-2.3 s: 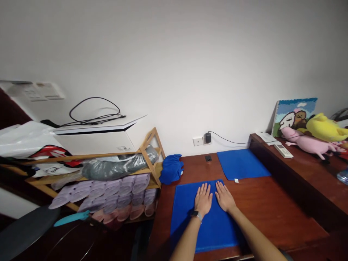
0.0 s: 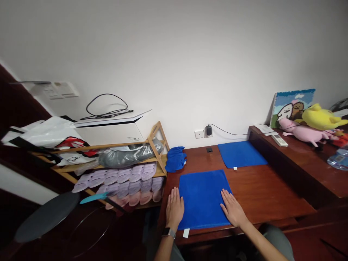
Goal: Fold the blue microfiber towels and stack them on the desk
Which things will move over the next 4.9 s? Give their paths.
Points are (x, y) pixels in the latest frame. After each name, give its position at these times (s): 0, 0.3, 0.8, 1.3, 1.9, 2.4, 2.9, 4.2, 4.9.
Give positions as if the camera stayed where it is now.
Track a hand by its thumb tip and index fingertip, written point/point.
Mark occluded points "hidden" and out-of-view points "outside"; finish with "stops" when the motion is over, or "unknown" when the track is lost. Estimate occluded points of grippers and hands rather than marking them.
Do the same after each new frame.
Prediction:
blue microfiber towel: (204, 199) (204, 199) (204, 199) (204, 199) (204, 199) (204, 199) (210, 204) (240, 151) (240, 154)
left hand: (182, 196)/(180, 186) (214, 192)/(213, 182) (200, 182)/(199, 174) (184, 181)/(182, 174) (194, 195)/(191, 185) (183, 234)/(186, 220) unknown
right hand: (220, 204)/(220, 191) (221, 204)/(220, 191) (217, 182)/(217, 174) (215, 178)/(217, 171) (216, 178)/(217, 171) (231, 216)/(225, 208) (254, 221)/(243, 213) (264, 158)/(259, 157) (260, 185)/(258, 182)

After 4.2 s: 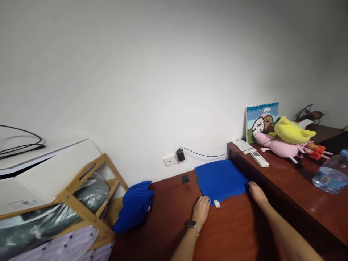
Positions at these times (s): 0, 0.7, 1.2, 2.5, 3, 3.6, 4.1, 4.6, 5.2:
blue microfiber towel: (135, 207) (135, 207) (142, 212) outside outside outside (193, 233) outside outside
left hand: (209, 199)/(211, 201) (154, 229)/(159, 223) (136, 224)/(140, 213) outside outside outside outside outside outside
right hand: (251, 184)/(246, 183) (254, 234)/(250, 226) unknown

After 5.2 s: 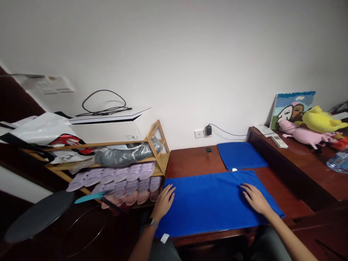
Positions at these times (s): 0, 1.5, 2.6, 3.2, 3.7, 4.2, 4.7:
left hand: (172, 194)/(175, 188) (177, 183)/(175, 175) (183, 184)/(182, 177) (178, 184)/(176, 176) (174, 212)/(175, 200) (174, 212)/(174, 200) (178, 188)/(176, 180)
right hand: (245, 193)/(241, 188) (210, 180)/(209, 171) (207, 183)/(207, 175) (251, 176)/(254, 171) (191, 212)/(191, 197) unknown

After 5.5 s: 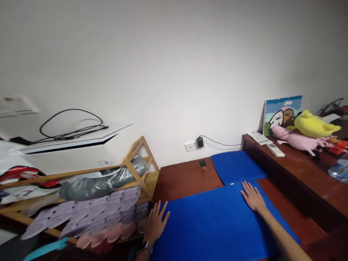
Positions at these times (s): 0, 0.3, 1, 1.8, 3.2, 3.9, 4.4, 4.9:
blue microfiber towel: (216, 223) (216, 223) (216, 223) (216, 223) (216, 223) (216, 223) (212, 230) (213, 235)
left hand: (168, 212)/(166, 201) (168, 212)/(166, 201) (161, 213)/(159, 203) (162, 211)/(157, 202) (166, 213)/(165, 202) (167, 210)/(165, 200) unknown
right hand: (241, 191)/(242, 182) (255, 192)/(256, 184) (198, 202)/(199, 191) (255, 193)/(254, 185) (205, 205)/(204, 193) (254, 184)/(254, 181) (255, 182)/(254, 183) (256, 180)/(253, 180)

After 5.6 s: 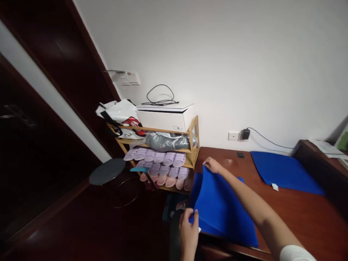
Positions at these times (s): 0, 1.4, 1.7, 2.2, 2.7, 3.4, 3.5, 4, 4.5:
blue microfiber towel: (220, 209) (236, 200) (258, 202) (268, 204) (314, 202) (237, 205) stops
left hand: (197, 211)/(197, 216) (209, 203)/(207, 205) (217, 202)/(217, 206) (215, 192)/(215, 197) (297, 242)/(297, 245) (209, 219)/(211, 222) (209, 213)/(210, 218) (217, 204)/(217, 193) (245, 186)/(247, 180)
right hand: (207, 166)/(204, 166) (259, 159)/(255, 157) (285, 163)/(275, 159) (311, 170)/(299, 165) outside/(341, 155) (228, 187)/(224, 183) (242, 194)/(238, 189) (256, 209)/(257, 198) (246, 186)/(246, 178)

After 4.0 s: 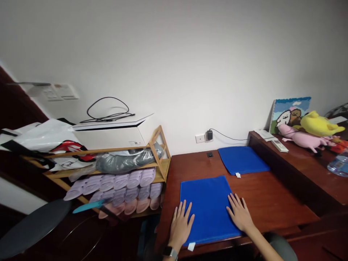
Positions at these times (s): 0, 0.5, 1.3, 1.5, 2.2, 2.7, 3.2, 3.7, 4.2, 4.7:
left hand: (192, 215)/(191, 202) (216, 186)/(217, 180) (195, 187)/(194, 180) (215, 187)/(215, 180) (198, 189)/(197, 181) (193, 210)/(191, 198) (200, 217)/(197, 203) (207, 203)/(205, 190) (194, 194)/(193, 185) (198, 187)/(195, 180)
right hand: (227, 205)/(227, 194) (217, 186)/(217, 178) (217, 184)/(217, 176) (217, 187)/(216, 179) (218, 186)/(218, 177) (220, 196)/(220, 187) (216, 211)/(216, 198) (222, 210)/(222, 197) (221, 197)/(221, 188) (215, 185)/(215, 177)

